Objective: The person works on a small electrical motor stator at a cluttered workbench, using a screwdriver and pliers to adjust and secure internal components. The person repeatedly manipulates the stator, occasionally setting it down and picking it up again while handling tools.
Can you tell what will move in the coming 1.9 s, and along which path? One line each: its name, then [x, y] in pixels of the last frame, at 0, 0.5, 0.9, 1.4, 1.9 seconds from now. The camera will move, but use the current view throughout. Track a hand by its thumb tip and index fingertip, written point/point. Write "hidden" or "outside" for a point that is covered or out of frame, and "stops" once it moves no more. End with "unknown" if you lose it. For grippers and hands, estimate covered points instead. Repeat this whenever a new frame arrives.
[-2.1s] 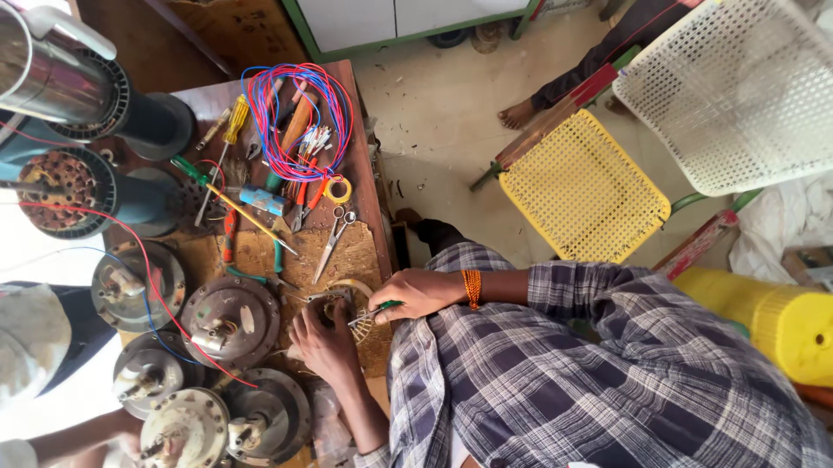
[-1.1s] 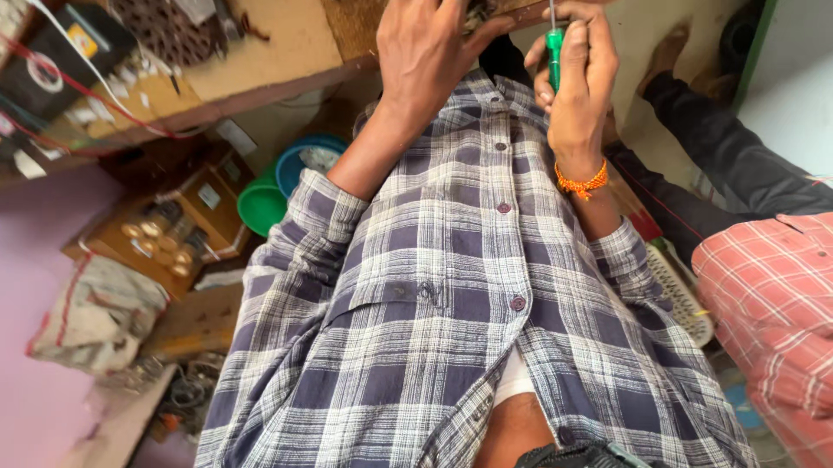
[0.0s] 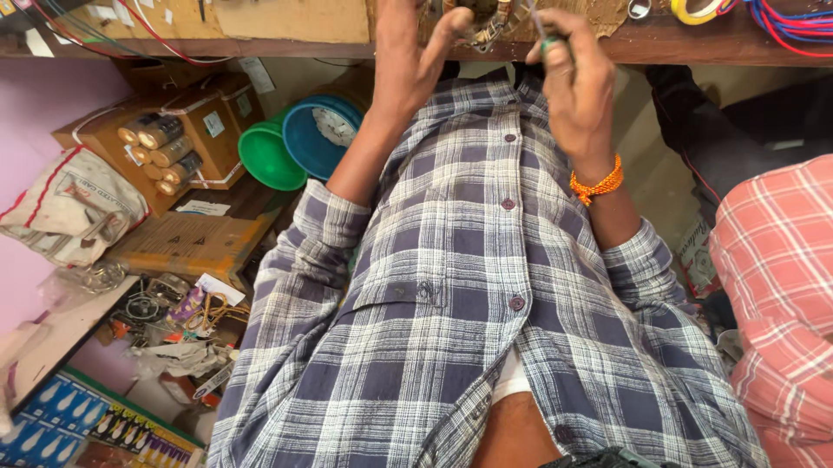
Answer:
green-handled screwdriver: [545, 39] [550, 38] [564, 13] outside outside
small copper-wound motor stator: [484, 21] outside outside outside outside
left hand: [468, 16]/outside [507, 18]/outside [519, 8]/outside outside outside
right hand: [554, 42]/[547, 14] [535, 42]/outside [553, 13]/outside outside outside

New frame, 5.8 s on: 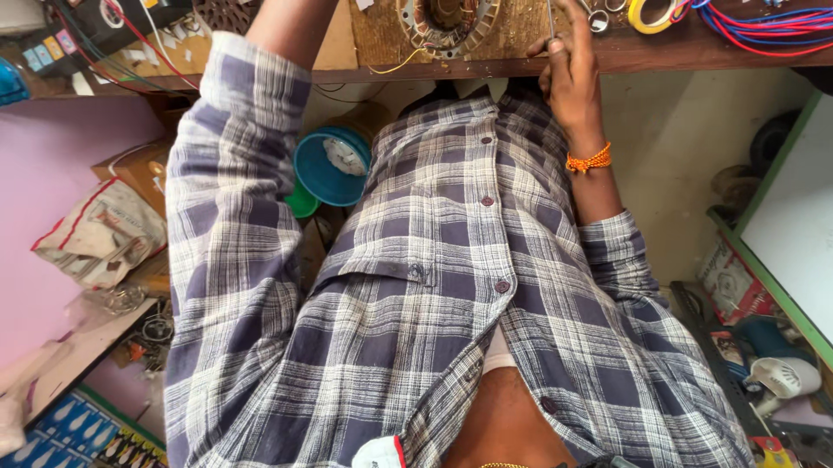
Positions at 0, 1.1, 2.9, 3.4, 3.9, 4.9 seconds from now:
green-handled screwdriver: [553, 34] [528, 32] [560, 7] [565, 27] [610, 18] [645, 61]
small copper-wound motor stator: [449, 18] [463, 21] [494, 32] [477, 30] [461, 28] [462, 23]
right hand: [555, 42]/outside [529, 33]/[532, 13] [550, 22]/outside [556, 30]/[557, 20] [609, 20]/[598, 11] [640, 70]/[632, 60]

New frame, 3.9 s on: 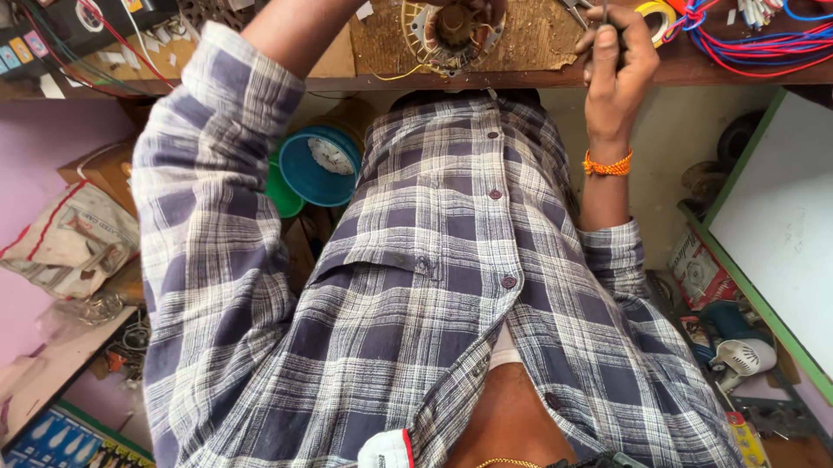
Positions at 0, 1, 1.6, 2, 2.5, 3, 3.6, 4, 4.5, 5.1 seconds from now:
green-handled screwdriver: [605, 26] [637, 67] [639, 96] [644, 93] [663, 77] [659, 78] [654, 100] [649, 90] [664, 92] [650, 105]
small copper-wound motor stator: [454, 29] [457, 25] [464, 31] [469, 45] [465, 40] [461, 73] [455, 81] [454, 73] [462, 68] [459, 63]
left hand: [482, 26]/[485, 16] [491, 22]/[506, 21] [490, 4]/outside [492, 26]/[491, 16] outside [498, 53]/[489, 39] [490, 59]/[489, 55] [486, 47]/[489, 44] [484, 30]/[471, 19] [476, 37]/[487, 22]
right hand: [605, 29]/[593, 19] [632, 76]/[624, 65] [633, 104]/[626, 93] [639, 101]/[634, 90] [658, 81]/[651, 69] [654, 84]/[644, 78] [652, 103]/[644, 93] [648, 91]/[637, 85] [664, 93]/[651, 85] [660, 106]/[643, 98]

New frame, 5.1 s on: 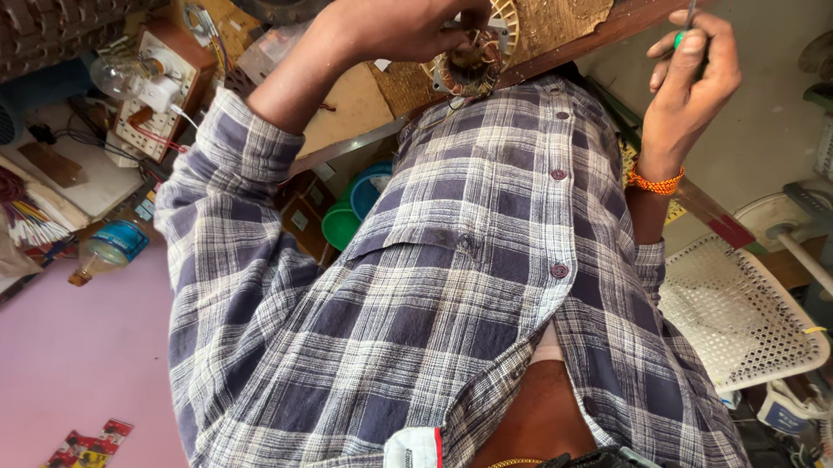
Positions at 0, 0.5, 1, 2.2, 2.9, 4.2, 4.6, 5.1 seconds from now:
green-handled screwdriver: [685, 34] [668, 33] [658, 38] [602, 39] [522, 54] [493, 20] outside [490, 46]
small copper-wound motor stator: [469, 62] [468, 64] [466, 63] [479, 54] [465, 62] [457, 46] [444, 32] [463, 60]
left hand: [473, 39]/[479, 20] [464, 42]/[465, 25] [480, 28]/[479, 22] [467, 17]/[478, 3] [473, 28]/[480, 13] [461, 10]/outside outside outside
right hand: [696, 32]/[674, 29] [669, 36]/[657, 34] [661, 44]/[650, 40] [593, 50]/[592, 30] [487, 65]/[501, 28] [465, 27]/outside [445, 2]/outside [482, 46]/[479, 32]

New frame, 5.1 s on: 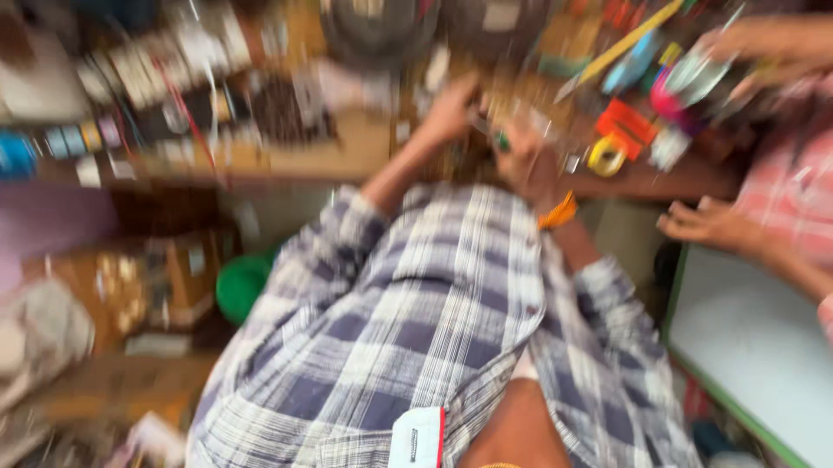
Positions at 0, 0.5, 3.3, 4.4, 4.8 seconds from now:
green-handled screwdriver: [500, 139] [492, 160] [560, 148] [568, 160] [584, 190]
small copper-wound motor stator: [471, 146] [483, 130] [515, 146] [526, 139] [533, 140]
left hand: [490, 100]/[487, 89] [485, 118]/[479, 114] [508, 142]/[509, 133] [522, 166]/[534, 133] [509, 159]/[520, 148]
right hand: [494, 137]/[496, 127] [493, 157]/[493, 146] [544, 141]/[566, 131] [548, 158]/[548, 166] [568, 183]/[565, 187]

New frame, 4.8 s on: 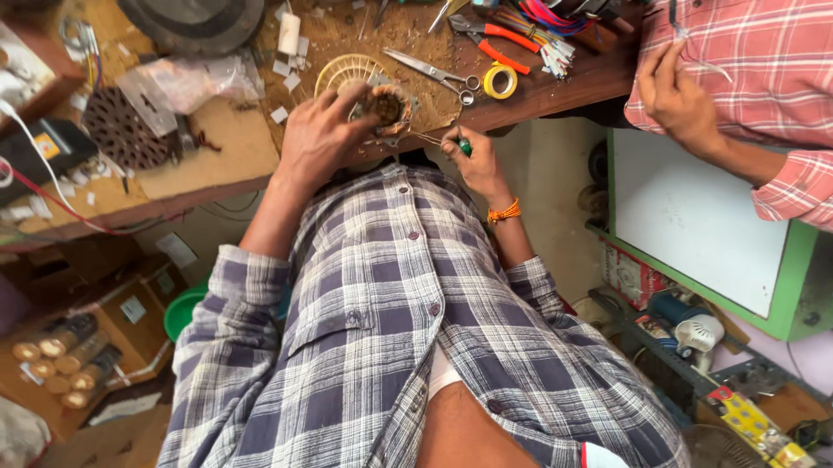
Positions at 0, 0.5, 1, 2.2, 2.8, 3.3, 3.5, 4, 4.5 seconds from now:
green-handled screwdriver: [462, 143] [566, 61] [426, 146] [441, 152] [428, 166] [482, 146] [489, 147] [460, 97] [450, 89]
small copper-wound motor stator: [384, 109] [367, 103] [368, 98] [363, 103] [362, 89] [378, 82] [385, 80] [397, 63] [389, 66]
left hand: [366, 136]/[373, 121] [363, 139]/[360, 114] [372, 116]/[369, 106] [379, 132]/[380, 91] [375, 122]/[382, 76] [386, 106]/[377, 77] [363, 113]/[358, 93] [391, 83]/[387, 71] [418, 84]/[398, 64]
right hand: [442, 142]/[444, 144] [543, 50]/[558, 21] [413, 151]/[415, 134] [430, 156]/[433, 137] [418, 170]/[418, 156] [481, 145]/[469, 137] [490, 136]/[474, 135] [462, 91]/[445, 102] [448, 94]/[444, 72]

